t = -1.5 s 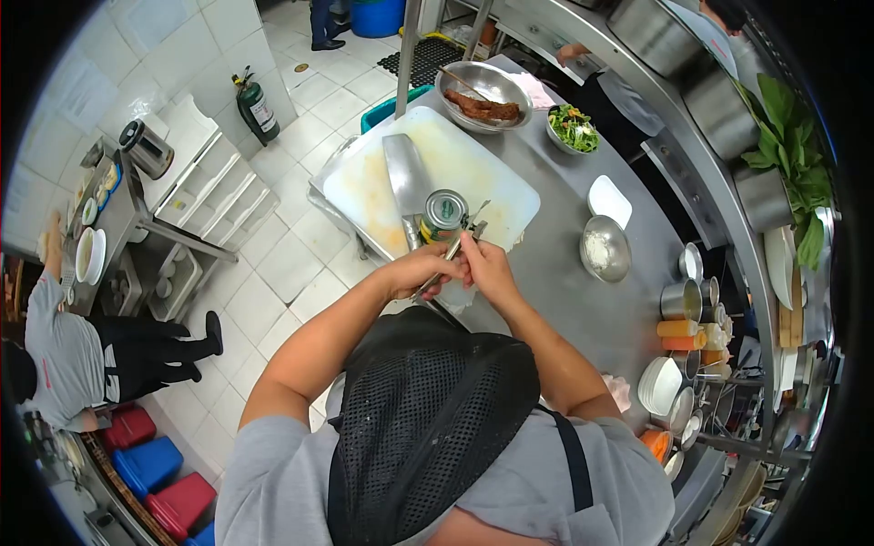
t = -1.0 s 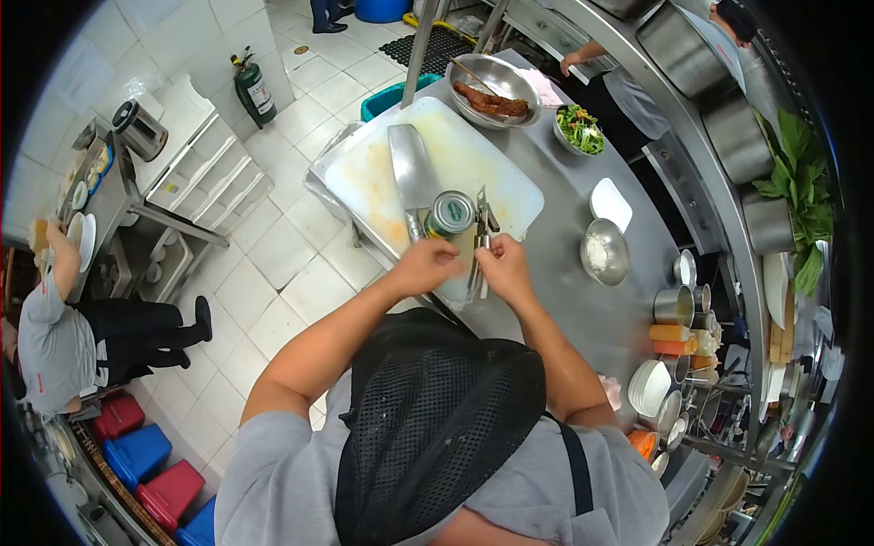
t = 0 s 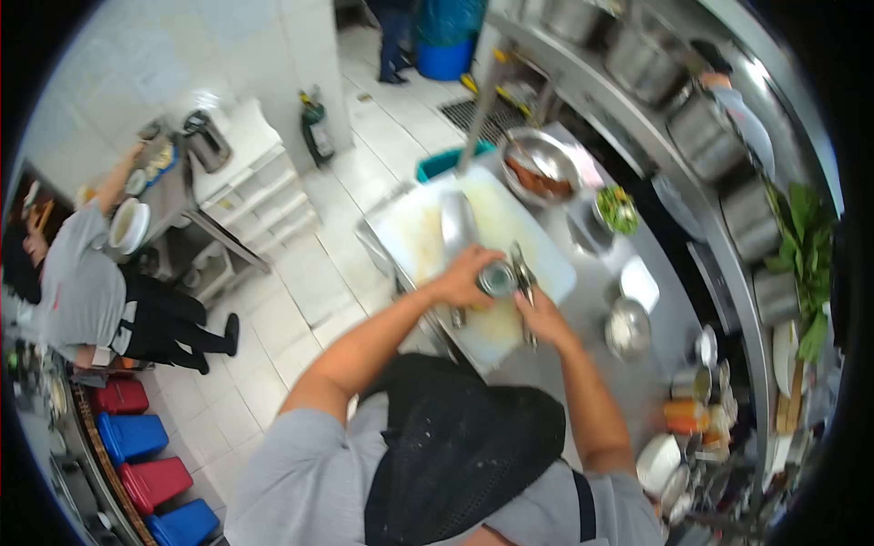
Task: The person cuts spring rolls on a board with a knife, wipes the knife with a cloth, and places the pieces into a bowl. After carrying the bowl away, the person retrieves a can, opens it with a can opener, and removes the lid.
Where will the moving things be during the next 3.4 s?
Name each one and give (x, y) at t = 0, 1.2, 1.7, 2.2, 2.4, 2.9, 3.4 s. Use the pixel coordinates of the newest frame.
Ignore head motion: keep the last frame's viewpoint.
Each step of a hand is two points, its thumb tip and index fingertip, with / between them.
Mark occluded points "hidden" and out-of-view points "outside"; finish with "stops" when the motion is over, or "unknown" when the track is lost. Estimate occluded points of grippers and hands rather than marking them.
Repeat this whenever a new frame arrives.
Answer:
metal can opener: (524, 288) (501, 312) (506, 311) (500, 310) (502, 311) (497, 313) (536, 324)
left hand: (489, 299)/(497, 254) (510, 327)/(499, 325) (507, 337)/(502, 322) (499, 340)/(499, 320) (499, 339)/(499, 320) (498, 344)/(500, 325) (517, 365)/(531, 325)
right hand: (517, 289)/(519, 287) (519, 294)/(528, 286) (521, 285)/(514, 306) (513, 305)/(521, 306) (510, 307)/(522, 290) (503, 304)/(500, 327) (523, 328)/(528, 328)

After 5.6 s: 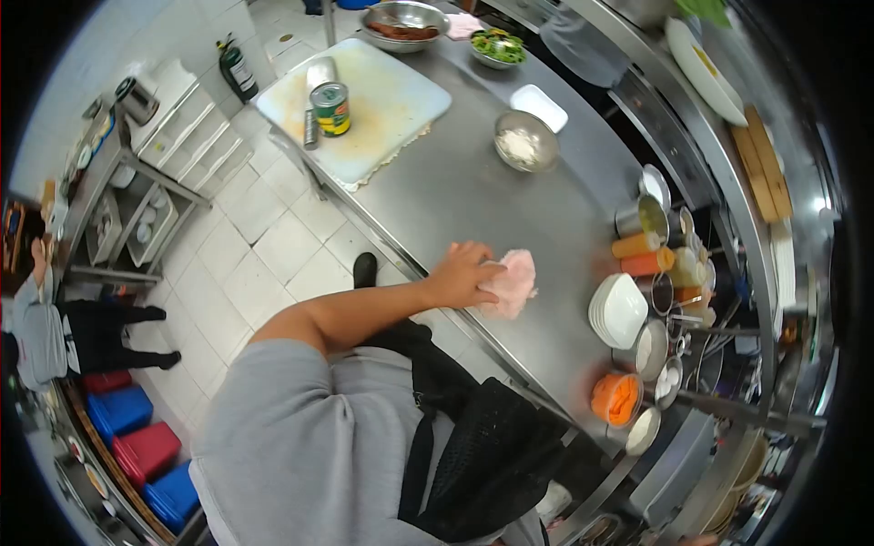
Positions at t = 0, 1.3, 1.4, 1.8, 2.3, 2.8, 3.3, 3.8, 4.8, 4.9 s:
left hand: (485, 280)/(493, 253) (330, 118)/(321, 80) (330, 117)/(323, 81) (332, 118)/(326, 84) (337, 114)/(331, 81) (343, 113)/(334, 84) stops
right hand: (713, 511)/(728, 532) (320, 112)/(326, 77) (320, 112)/(323, 78) (323, 107)/(323, 76) (330, 107)/(325, 76) (331, 108)/(326, 77) (333, 106)/(325, 76) (334, 104)/(331, 75) (334, 112)/(340, 77) (333, 111)/(339, 78)

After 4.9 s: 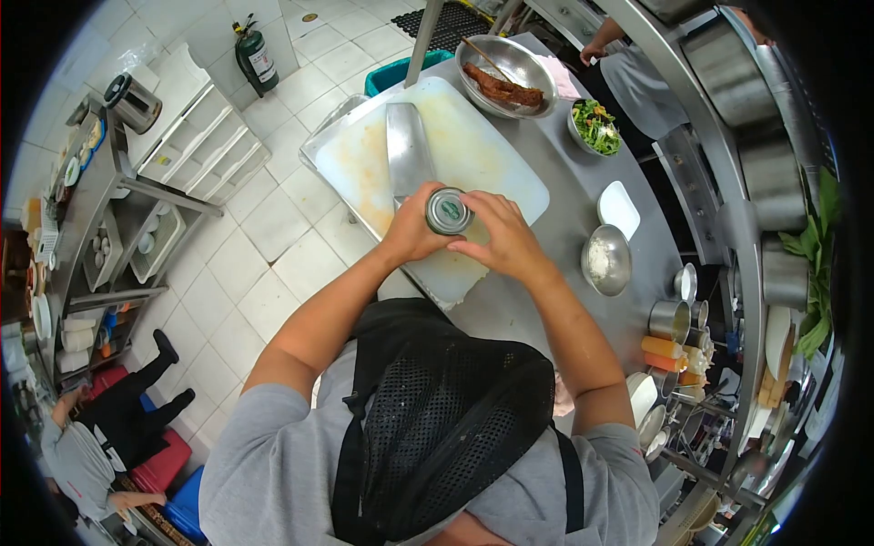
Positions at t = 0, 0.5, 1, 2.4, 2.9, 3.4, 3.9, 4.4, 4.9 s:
metal can opener: hidden hidden hidden hidden hidden hidden (573, 354) (497, 217) (498, 223)
left hand: (462, 233)/(448, 187) (450, 232)/(462, 180) (439, 229)/(460, 189) unknown
right hand: (455, 245)/(465, 194) (647, 355)/(665, 342) outside unknown

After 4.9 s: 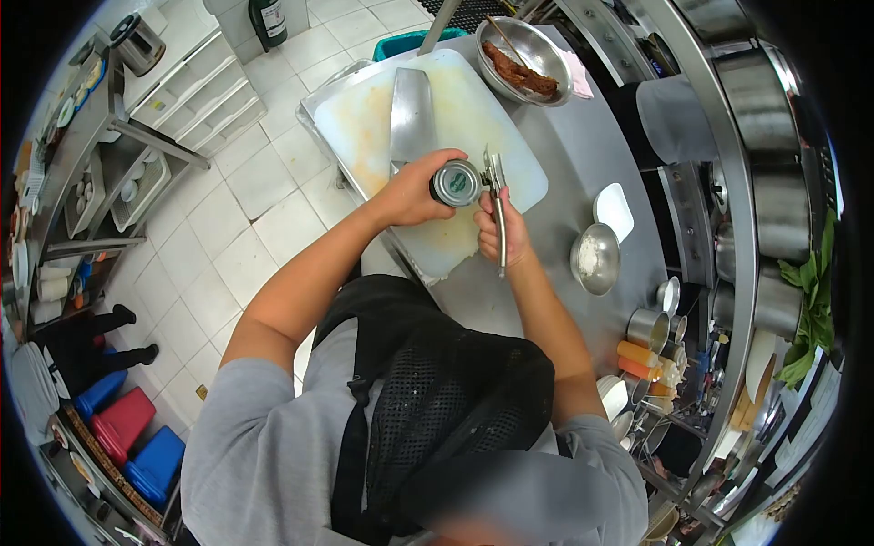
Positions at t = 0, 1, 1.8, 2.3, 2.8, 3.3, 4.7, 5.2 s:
metal can opener: (496, 202) (498, 199) (493, 201) (486, 205) (474, 220) (475, 218) (513, 243) (595, 377)
left hand: (450, 207)/(464, 153) (451, 207)/(463, 155) (449, 208)/(462, 156) (466, 240)/(447, 210) (487, 241)/(471, 243) (487, 239)/(470, 241) (487, 284)/(508, 224) (486, 305)/(501, 290)
right hand: (507, 183)/(490, 203) (505, 182)/(492, 202) (501, 188)/(477, 201) (483, 208)/(471, 210) (484, 220)/(495, 189) (484, 201)/(493, 190) (504, 261)/(498, 254) (600, 383)/(594, 371)

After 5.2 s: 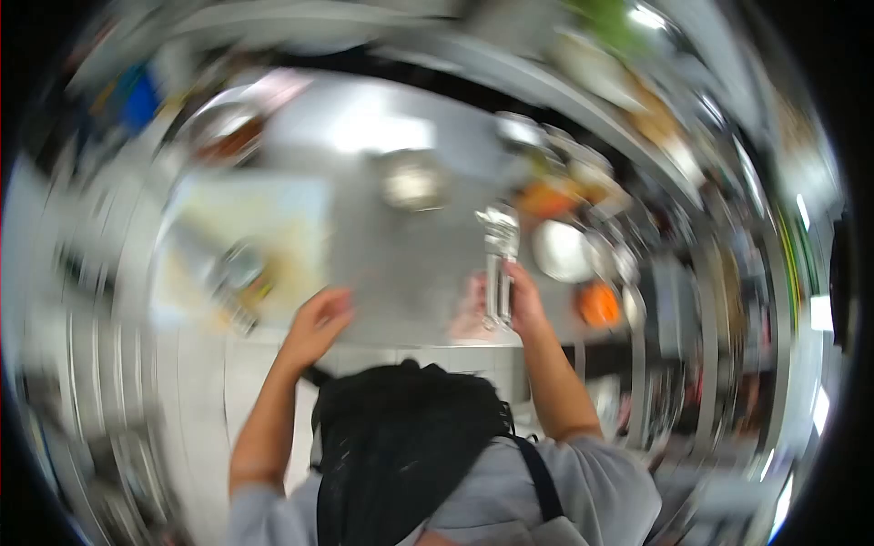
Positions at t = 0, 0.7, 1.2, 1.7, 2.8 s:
left hand: (351, 313)/(350, 293) (477, 312)/(474, 303) unknown
right hand: (506, 259)/(494, 256) (795, 386)/(804, 373) unknown

